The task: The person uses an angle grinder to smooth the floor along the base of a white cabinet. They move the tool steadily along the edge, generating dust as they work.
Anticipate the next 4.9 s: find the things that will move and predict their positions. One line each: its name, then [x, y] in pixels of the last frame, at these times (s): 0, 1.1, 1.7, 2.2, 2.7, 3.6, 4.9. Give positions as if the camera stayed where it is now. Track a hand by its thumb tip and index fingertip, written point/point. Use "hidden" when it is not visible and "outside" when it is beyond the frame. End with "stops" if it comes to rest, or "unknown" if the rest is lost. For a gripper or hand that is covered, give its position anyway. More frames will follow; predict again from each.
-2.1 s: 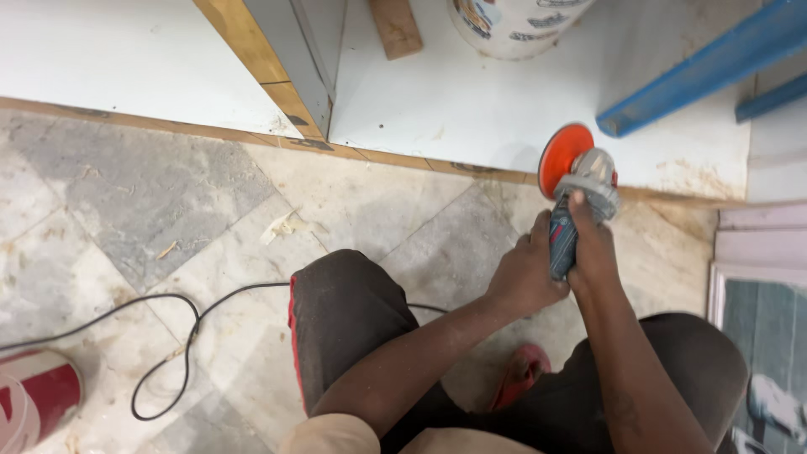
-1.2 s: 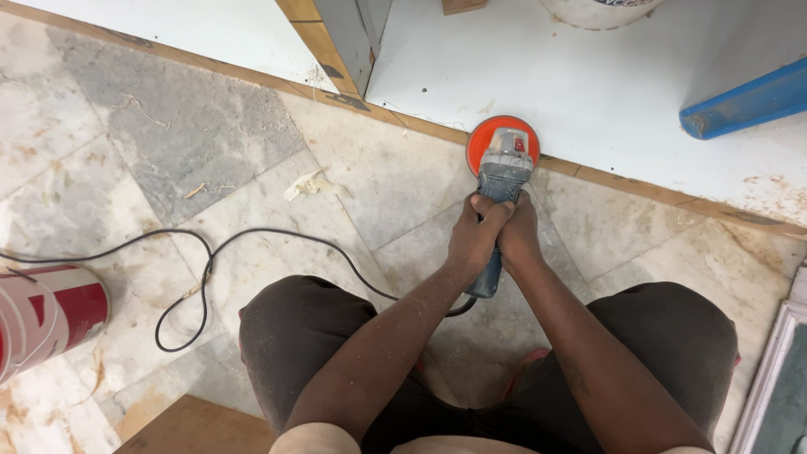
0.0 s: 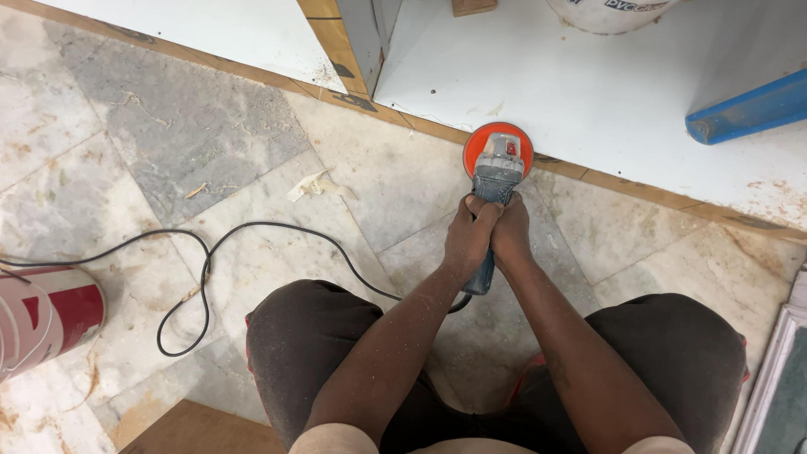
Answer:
corded angle grinder with orange disc: [492, 192] [494, 188] [512, 197] [528, 202] [490, 194] [538, 203] [625, 232]
left hand: [500, 207]/[484, 202] [502, 204]/[483, 198] [520, 211]/[501, 207] [534, 214]/[515, 207] [493, 205]/[481, 202] [543, 214]/[523, 210] [638, 243]/[606, 234]
right hand: [471, 198]/[482, 200] [472, 195]/[484, 197] [490, 201]/[503, 204] [506, 204]/[512, 211] [468, 197]/[480, 205] [517, 205]/[518, 215] [603, 228]/[600, 239]

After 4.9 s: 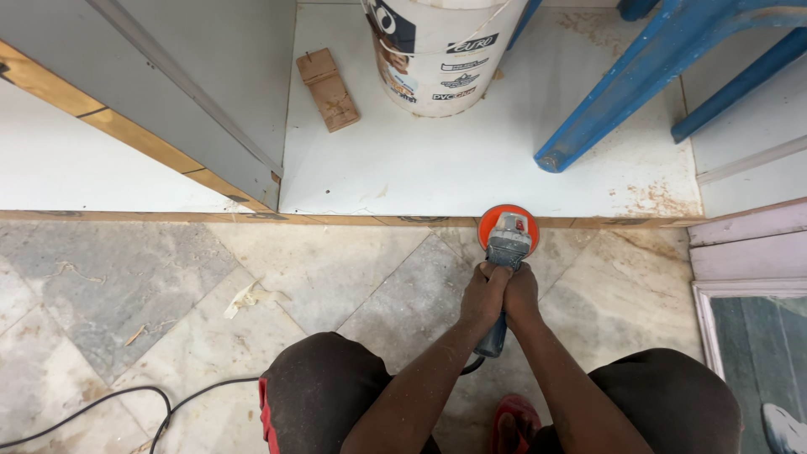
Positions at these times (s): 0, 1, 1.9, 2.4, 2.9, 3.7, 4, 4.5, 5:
corded angle grinder with orange disc: [503, 262] [438, 266] [480, 266] [494, 267] [397, 258] [395, 265] [413, 268] [433, 271] [469, 272]
left hand: [509, 270]/[494, 269] [441, 273]/[431, 274] [483, 276]/[470, 274] [499, 274]/[485, 272] [400, 270]/[395, 269] [396, 273]/[392, 274] [415, 277]/[409, 276] [437, 280]/[428, 280] [472, 280]/[461, 280]
right hand: [484, 264]/[489, 275] [419, 271]/[429, 275] [461, 270]/[474, 274] [476, 267]/[487, 274] [377, 269]/[390, 273] [374, 273]/[387, 276] [394, 273]/[409, 275] [415, 278]/[425, 285] [451, 275]/[462, 282]

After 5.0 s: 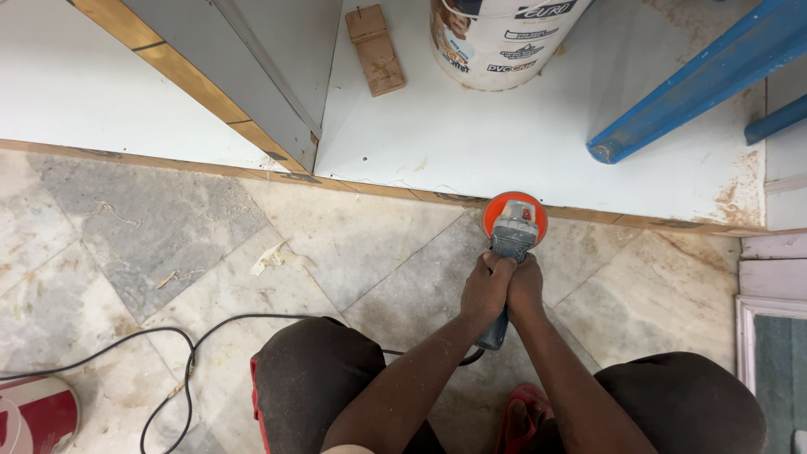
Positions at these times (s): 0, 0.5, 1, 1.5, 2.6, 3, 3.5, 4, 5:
corded angle grinder with orange disc: [508, 252] [471, 244] [491, 251] [518, 256] [580, 260] [488, 239] [403, 238] [415, 244] [430, 244]
left hand: [512, 261]/[498, 260] [475, 255]/[463, 257] [497, 262]/[482, 260] [524, 266]/[507, 264] [588, 270]/[563, 267] [493, 252]/[480, 247] [403, 246]/[402, 248] [417, 254]/[412, 254] [432, 256]/[427, 254]
right hand: [489, 253]/[499, 262] [451, 250]/[458, 257] [471, 256]/[479, 264] [497, 260]/[502, 268] [560, 258]/[564, 264] [468, 244]/[480, 248] [384, 245]/[402, 246] [396, 251]/[407, 257] [412, 251]/[423, 254]

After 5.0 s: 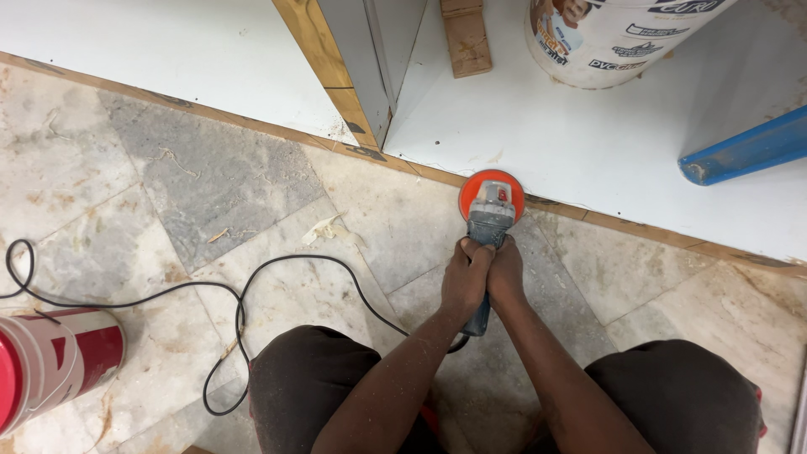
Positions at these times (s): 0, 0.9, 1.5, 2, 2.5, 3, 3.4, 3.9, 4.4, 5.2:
corded angle grinder with orange disc: [485, 236] [502, 245] [506, 245] [498, 239] [513, 248] [464, 228] [463, 226] [480, 235] [465, 228] [501, 240]
left hand: [489, 249]/[479, 246] [507, 256]/[494, 252] [511, 256]/[497, 249] [503, 252]/[491, 249] [517, 260]/[505, 256] [468, 238]/[459, 237] [466, 235]/[458, 235] [484, 245]/[474, 246] [469, 239]/[462, 240] [504, 253]/[494, 250]
right hand: [466, 240]/[476, 245] [481, 248]/[489, 256] [484, 248]/[492, 256] [478, 244]/[485, 252] [493, 251]/[504, 257] [444, 232]/[459, 236] [443, 231]/[452, 238] [459, 240]/[469, 246] [445, 233]/[457, 236] [479, 247]/[485, 255]

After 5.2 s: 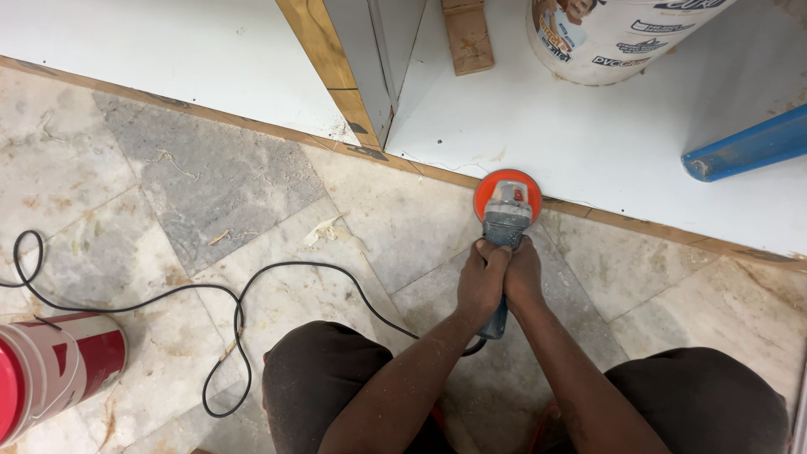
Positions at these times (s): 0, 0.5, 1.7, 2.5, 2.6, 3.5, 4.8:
corded angle grinder with orange disc: [503, 236] [484, 230] [684, 282] [786, 295] [796, 292] outside outside
left hand: [506, 249]/[496, 245] [487, 241]/[477, 241] [706, 301]/[670, 280] [786, 337]/[761, 277] [797, 334]/[779, 279] outside outside
right hand: [480, 243]/[487, 251] [463, 236]/[473, 241] [662, 283]/[660, 285] [787, 274]/[772, 269] [799, 274]/[780, 269] outside outside

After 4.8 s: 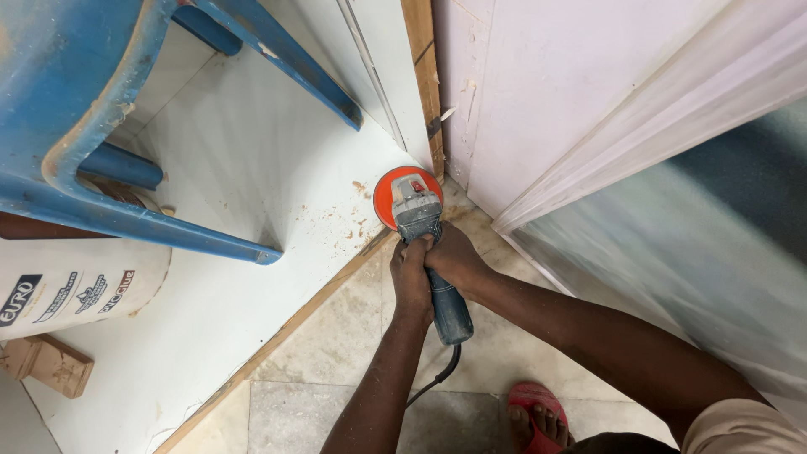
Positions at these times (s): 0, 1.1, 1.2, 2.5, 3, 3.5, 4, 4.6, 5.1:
corded angle grinder with orange disc: [425, 241] [425, 240] [427, 241] [425, 245] [410, 253] [390, 279] [417, 239] [421, 230] [418, 228]
left hand: [426, 238]/[432, 235] [427, 245]/[433, 234] [428, 245]/[434, 235] [426, 241]/[432, 239] [413, 251]/[418, 248] [390, 276]/[397, 269] [420, 238]/[424, 235] [422, 225]/[426, 224] [423, 222]/[427, 231]
right hand: [411, 254]/[411, 250] [417, 257]/[427, 241] [417, 257]/[428, 243] [413, 260]/[414, 257] [403, 268]/[401, 269] [385, 292]/[383, 292] [404, 255]/[407, 251] [405, 241]/[408, 238] [406, 237]/[406, 235]

